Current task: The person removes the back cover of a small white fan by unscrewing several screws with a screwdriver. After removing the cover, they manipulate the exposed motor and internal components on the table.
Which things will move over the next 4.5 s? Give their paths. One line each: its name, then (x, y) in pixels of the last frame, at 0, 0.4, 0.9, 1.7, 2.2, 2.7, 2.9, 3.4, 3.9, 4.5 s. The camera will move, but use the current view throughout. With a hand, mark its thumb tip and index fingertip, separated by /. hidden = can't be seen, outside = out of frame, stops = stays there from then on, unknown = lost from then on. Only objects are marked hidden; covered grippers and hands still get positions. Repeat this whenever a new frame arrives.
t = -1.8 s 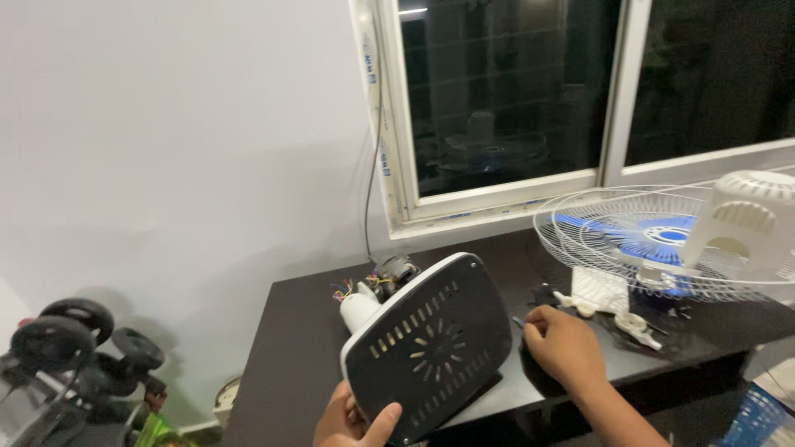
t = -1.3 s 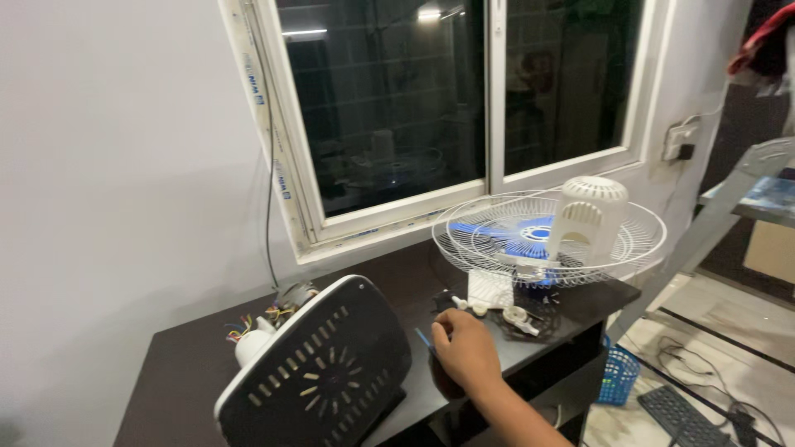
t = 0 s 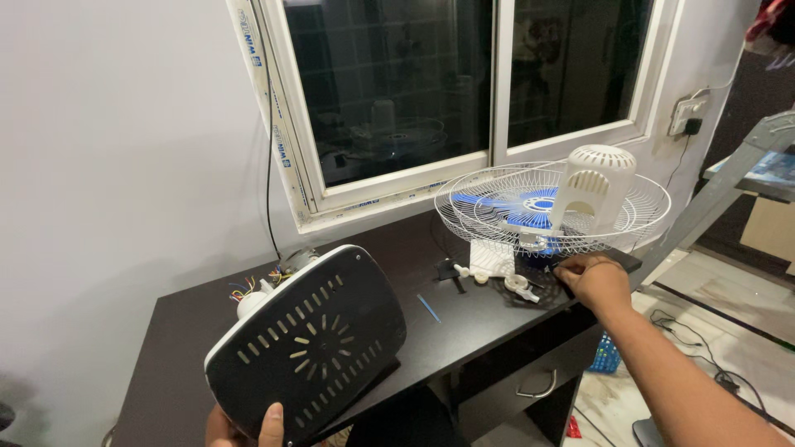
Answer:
small silver screw: hidden hidden hidden (417, 341) (398, 338) (402, 349) (399, 349) (400, 355) (400, 350) (392, 352)
left hand: (272, 402)/(244, 379) (271, 401)/(247, 381) (274, 397)/(243, 387) (268, 405)/(236, 387) (258, 359)/(197, 335) (373, 281)/(370, 270) (372, 279)/(362, 281) (369, 285)/(363, 285) (369, 281)/(364, 280) (369, 282)/(361, 278)
right hand: (557, 272)/(564, 267) (564, 272)/(569, 270) (563, 282)/(571, 281) (417, 350)/(418, 345) (401, 348)/(402, 344) (403, 354)/(403, 355) (401, 356)/(402, 356) (400, 356)/(401, 358) (400, 353)/(405, 359) (390, 354)/(398, 356)

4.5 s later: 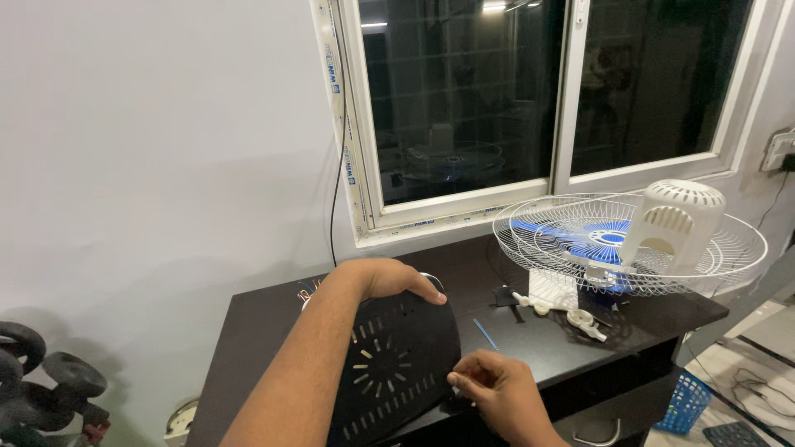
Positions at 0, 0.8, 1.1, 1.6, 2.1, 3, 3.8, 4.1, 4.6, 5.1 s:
thin blue screwdriver: (486, 334) (486, 334) (486, 334) (486, 334) (486, 334) (486, 334) (487, 329) (488, 359) (496, 386) (540, 383)
left hand: (440, 303)/(428, 297) (440, 301)/(421, 295) (438, 302)/(420, 294) (438, 302)/(424, 299) (439, 301)/(419, 296) (438, 300)/(418, 293) (442, 298)/(425, 296) (440, 302)/(422, 295) (441, 302)/(416, 289) (438, 295)/(414, 285)
right hand: (452, 378)/(458, 381) (453, 377)/(459, 376) (456, 384)/(459, 370) (450, 379)/(459, 381) (456, 376)/(460, 379) (455, 380)/(460, 369) (481, 365)/(487, 336) (498, 409)/(491, 370) (514, 406)/(500, 391) (548, 394)/(544, 377)

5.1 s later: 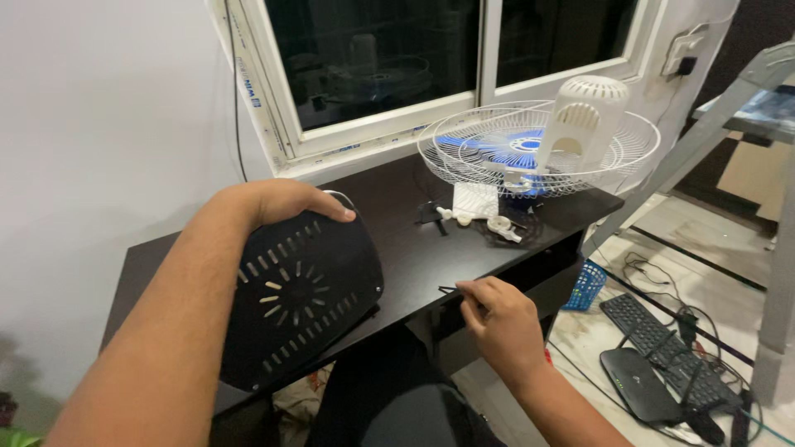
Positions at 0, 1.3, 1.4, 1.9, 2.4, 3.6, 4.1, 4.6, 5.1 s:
thin blue screwdriver: (451, 289) (381, 302) (381, 304) (382, 305) (386, 301) (384, 303) (392, 297) (392, 293) (383, 296)
right hand: (462, 299)/(458, 285) (391, 317)/(385, 302) (391, 314)/(384, 301) (393, 313)/(384, 303) (399, 307)/(388, 299) (395, 314)/(390, 302) (408, 296)/(395, 297) (400, 301)/(402, 295) (392, 309)/(392, 296)

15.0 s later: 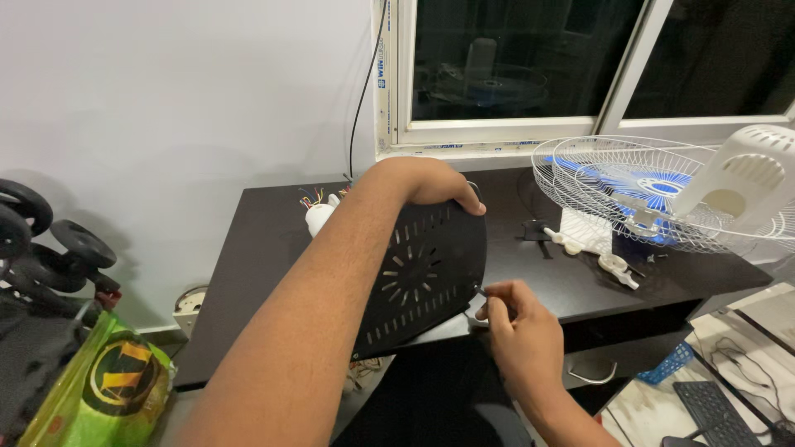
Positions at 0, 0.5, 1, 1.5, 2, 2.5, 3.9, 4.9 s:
thin blue screwdriver: (484, 294) (484, 298) (484, 296) (480, 294) (482, 296) (481, 295) hidden (553, 279)
small silver screw: (476, 288) (473, 289) (476, 291) (474, 291) (475, 290) (476, 290) (493, 289) (493, 289)
left hand: (480, 215)/(463, 208) (478, 217)/(471, 210) (481, 218)/(460, 205) (480, 218)/(460, 209) (479, 217)/(466, 208) (480, 219)/(465, 210) (483, 215)/(448, 212) (472, 216)/(436, 221)
right hand: (495, 300)/(490, 297) (481, 307)/(488, 294) (485, 303)/(495, 299) (482, 303)/(493, 304) (481, 303)/(488, 301) (481, 297)/(479, 304) (545, 274)/(544, 269) (673, 277)/(673, 258)

